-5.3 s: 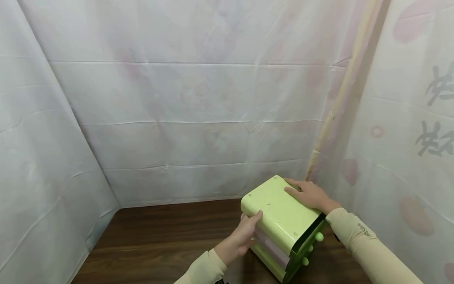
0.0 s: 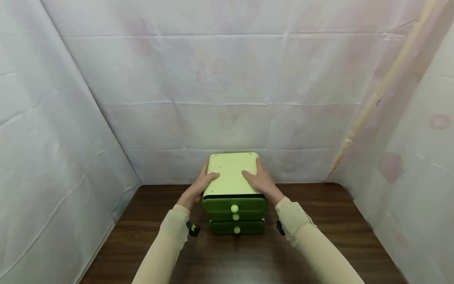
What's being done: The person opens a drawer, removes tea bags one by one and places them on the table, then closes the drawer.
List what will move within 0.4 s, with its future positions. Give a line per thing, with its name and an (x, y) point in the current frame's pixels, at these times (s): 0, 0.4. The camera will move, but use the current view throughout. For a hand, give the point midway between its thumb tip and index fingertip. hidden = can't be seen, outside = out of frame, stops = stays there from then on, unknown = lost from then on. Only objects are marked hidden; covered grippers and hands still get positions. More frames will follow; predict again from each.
left hand: (210, 165) (221, 160)

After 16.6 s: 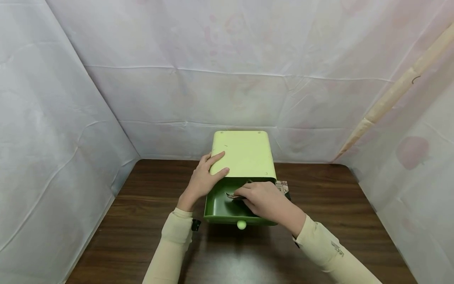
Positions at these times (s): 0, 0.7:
floral and black tea bag: (238, 196) (254, 194)
right hand: (237, 199) (259, 206)

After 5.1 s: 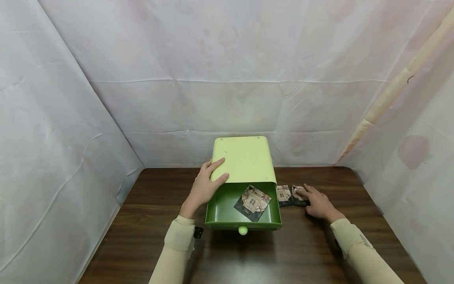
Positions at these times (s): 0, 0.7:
right hand: (303, 200) (301, 190)

